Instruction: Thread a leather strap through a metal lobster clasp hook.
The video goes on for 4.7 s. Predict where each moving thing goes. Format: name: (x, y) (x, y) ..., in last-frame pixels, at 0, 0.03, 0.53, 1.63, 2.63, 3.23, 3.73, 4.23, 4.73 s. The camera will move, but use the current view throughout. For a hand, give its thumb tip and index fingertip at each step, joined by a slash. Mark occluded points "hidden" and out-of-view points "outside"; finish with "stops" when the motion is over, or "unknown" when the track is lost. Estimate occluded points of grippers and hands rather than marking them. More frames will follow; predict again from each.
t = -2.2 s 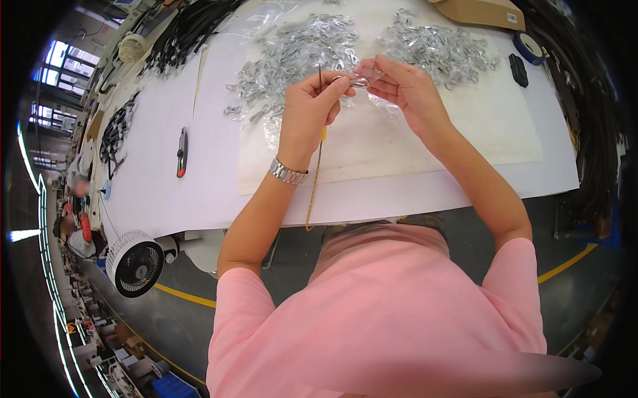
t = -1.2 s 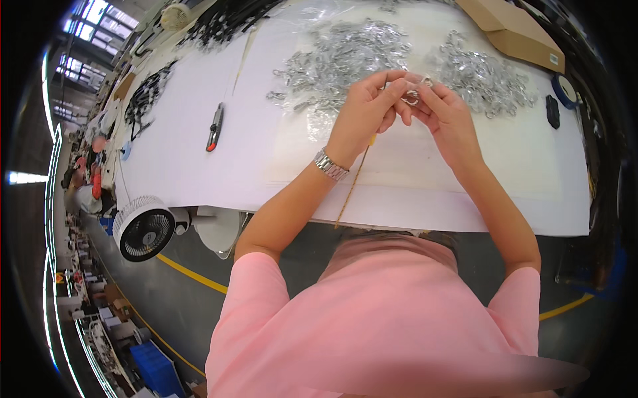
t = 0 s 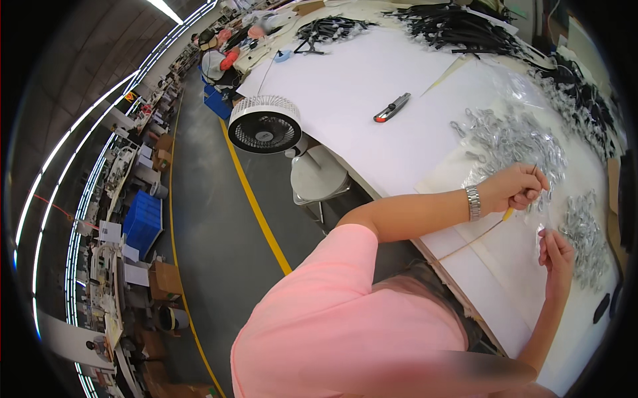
yellow-handled awl with cord: (517, 198) (516, 198) (517, 214) hidden (508, 197) (514, 192) (507, 203) (529, 214) (515, 218)
silver lobster clasp: (544, 239) (546, 242) (535, 217) hidden hidden hidden hidden hidden hidden
small clear plastic bag: (542, 231) (544, 234) (535, 214) hidden hidden hidden hidden hidden hidden
silver lobster clasp: hidden hidden hidden hidden (539, 225) (530, 215) (527, 236) (550, 211) (545, 214)
small clear plastic bag: hidden hidden hidden hidden (545, 228) (530, 220) (527, 234) (537, 225) (547, 216)
left hand: (540, 197)/(544, 202) (541, 189)/(546, 194) (534, 222)/(544, 213) (542, 197)/(540, 209) (539, 205)/(533, 207) (536, 203)/(528, 204) (533, 211)/(521, 209) (556, 224)/(552, 226) (543, 216)/(539, 226)
right hand: (550, 232)/(541, 235) (550, 234)/(542, 236) (538, 225)/(528, 233) (551, 194)/(558, 191) (550, 216)/(536, 215) (531, 225)/(520, 228) (529, 221)/(520, 227) (562, 204)/(549, 195) (566, 206)/(549, 196)

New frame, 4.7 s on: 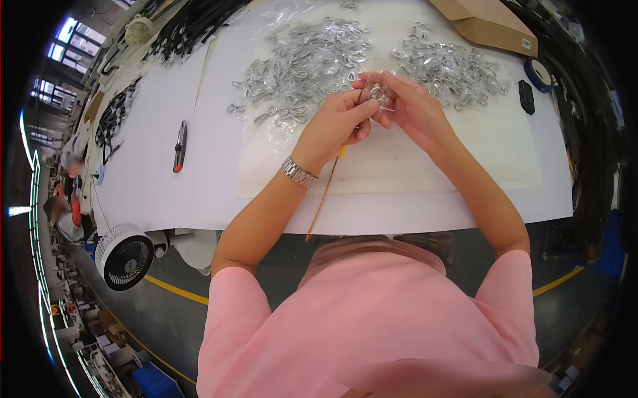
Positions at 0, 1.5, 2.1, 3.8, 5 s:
yellow-handled awl with cord: (350, 129) (329, 113) (331, 116) (335, 123) (325, 105)
left hand: (377, 99)/(384, 109) (360, 90)/(365, 87) (360, 91)/(363, 87) (367, 87)/(374, 90) (351, 86)/(358, 80)
right hand: (395, 67)/(370, 75) (409, 69)/(388, 70) (395, 79)/(378, 76) (383, 90)/(371, 100) (384, 99)/(374, 105)

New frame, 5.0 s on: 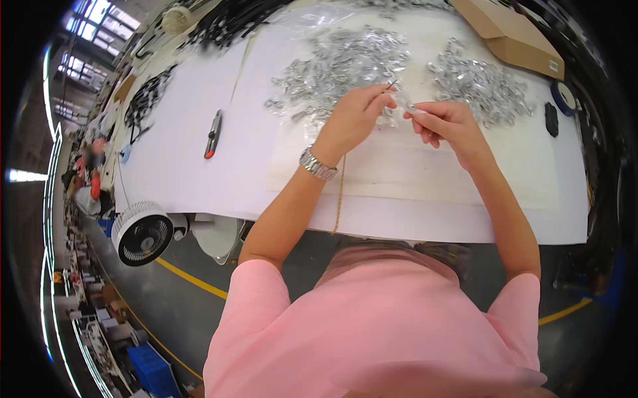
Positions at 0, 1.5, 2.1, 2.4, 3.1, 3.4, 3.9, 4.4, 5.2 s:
yellow-handled awl with cord: (365, 111) (357, 97) (356, 92) (369, 103) (364, 102) (359, 111) (358, 120) (364, 112) (375, 129)
silver lobster clasp: hidden hidden hidden (417, 99) (394, 113) (391, 121) (393, 126) (422, 108) (406, 108)
small clear plastic bag: hidden hidden hidden (420, 99) (395, 117) (395, 127) (397, 132) (422, 106) (412, 111)
left hand: (391, 96)/(398, 91) (377, 76)/(389, 80) (376, 80)/(384, 86) (395, 83)/(397, 90) (397, 95)/(388, 104) (394, 104)/(374, 120) (392, 111)/(377, 119) (393, 92)/(395, 97) (404, 112)/(404, 116)
right hand: (421, 111)/(411, 116) (420, 97)/(425, 92) (424, 100)/(429, 95) (416, 85)/(409, 94) (399, 112)/(394, 118) (399, 120)/(393, 128) (396, 124)/(392, 135) (421, 84)/(405, 91) (418, 96)/(402, 100)

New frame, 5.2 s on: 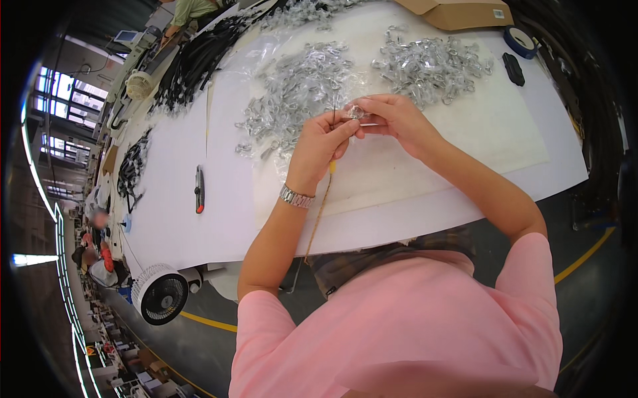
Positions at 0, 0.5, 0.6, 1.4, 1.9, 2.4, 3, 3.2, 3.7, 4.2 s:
yellow-handled awl with cord: (333, 145) (325, 140) (324, 141) (326, 142) (324, 143) (334, 148) (316, 143) (319, 140) (323, 138) (323, 144)
silver lobster clasp: (356, 114) (346, 116) (346, 114) (354, 116) (350, 109) (355, 109) (355, 119) (356, 136) (353, 129) (351, 123)
small clear plastic bag: (363, 115) (365, 97) (364, 97) (368, 104) (360, 103) (360, 105) (347, 113) (348, 128) (342, 119) (343, 118)
left hand: (355, 120)/(357, 123) (347, 112)/(353, 115) (344, 111)/(351, 113) (350, 115)/(354, 112) (344, 113)/(347, 108) (355, 115)/(354, 104) (335, 103)/(346, 103) (345, 113)/(351, 115) (350, 117)/(349, 121) (342, 116)/(345, 115)
right hand: (363, 99)/(351, 108) (373, 87)/(360, 98) (372, 88)/(360, 99) (373, 90)/(361, 100) (372, 88)/(361, 99) (369, 95)/(352, 104) (356, 101)/(346, 116) (351, 120)/(346, 137) (355, 126)/(356, 137) (357, 119)/(356, 133)

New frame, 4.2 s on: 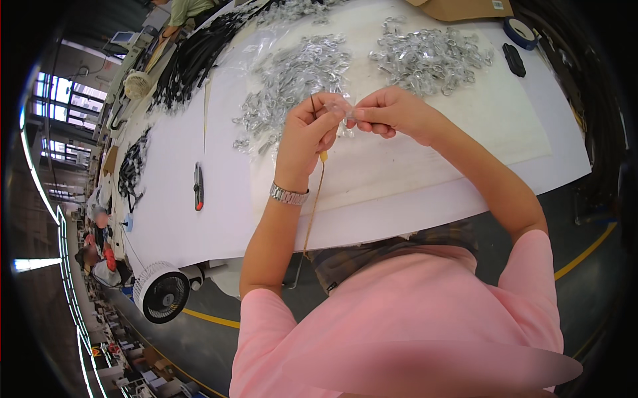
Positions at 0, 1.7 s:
yellow-handled awl with cord: (320, 137) (310, 116)
left hand: (339, 108)/(342, 107) (325, 92)/(333, 95)
right hand: (355, 111)/(354, 125) (373, 111)/(380, 101)

